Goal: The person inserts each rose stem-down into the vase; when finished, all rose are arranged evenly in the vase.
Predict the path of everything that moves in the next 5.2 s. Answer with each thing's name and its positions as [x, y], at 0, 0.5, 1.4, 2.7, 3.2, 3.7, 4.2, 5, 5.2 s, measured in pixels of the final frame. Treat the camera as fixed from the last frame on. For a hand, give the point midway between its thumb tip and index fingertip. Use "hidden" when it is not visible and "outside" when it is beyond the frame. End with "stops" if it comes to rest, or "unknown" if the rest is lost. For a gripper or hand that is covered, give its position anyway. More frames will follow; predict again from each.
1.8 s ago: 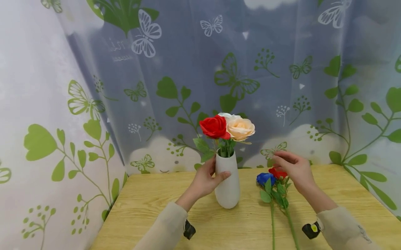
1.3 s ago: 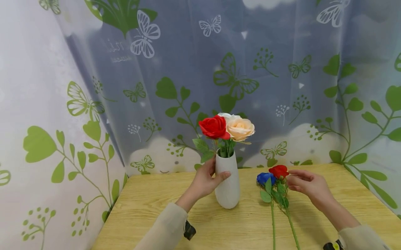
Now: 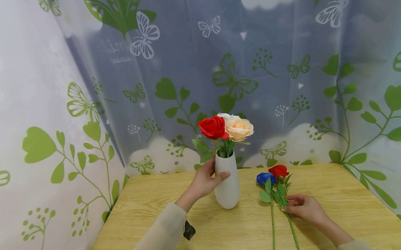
red rose: [279, 172] [279, 172] [278, 172] [305, 123] [326, 93] [355, 83] [359, 82] [334, 84] [314, 93]
right hand: [281, 199] [280, 200] [281, 198] [278, 161] [276, 137] [280, 121] [277, 115] [259, 123] [252, 129]

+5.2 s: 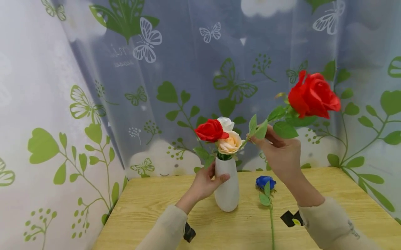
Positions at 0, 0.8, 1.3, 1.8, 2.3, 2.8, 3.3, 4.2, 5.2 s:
red rose: [311, 97] [272, 112] [258, 110] [259, 120] [259, 120] [258, 121] [259, 121] [253, 117] [247, 126]
left hand: [223, 164] [223, 163] [224, 165] [225, 165] [225, 165] [225, 165] [224, 166] [224, 164] [224, 174]
right hand: [251, 131] [238, 141] [233, 144] [235, 147] [240, 139] [243, 136] [253, 139] [235, 139] [233, 148]

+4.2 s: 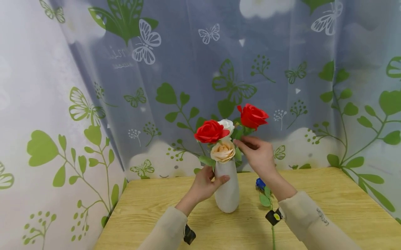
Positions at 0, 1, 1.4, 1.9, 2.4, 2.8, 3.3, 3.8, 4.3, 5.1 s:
red rose: [253, 117] [247, 127] [245, 127] [248, 130] stops
blue rose: [260, 185] [260, 185] [260, 185] [260, 185] [260, 185] [260, 185] [260, 185] [269, 184] [268, 184] [261, 174]
left hand: [224, 165] [223, 175] [224, 175] [223, 171] stops
right hand: [234, 139] [233, 149] [233, 150] [242, 152] [262, 172] [267, 185] [267, 196] [266, 199] [268, 200] [266, 193]

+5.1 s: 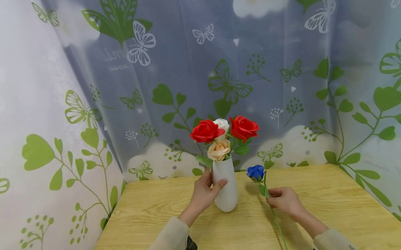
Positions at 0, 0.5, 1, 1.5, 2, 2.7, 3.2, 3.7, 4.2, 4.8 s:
blue rose: [256, 173] [261, 147] [287, 114] [317, 98] [332, 97] [336, 109] [296, 117] [304, 131] [290, 144] [279, 129]
right hand: [263, 191] [261, 172] [265, 146] [275, 123] [279, 114] [280, 114] [256, 128] [259, 133] [252, 138] [245, 134]

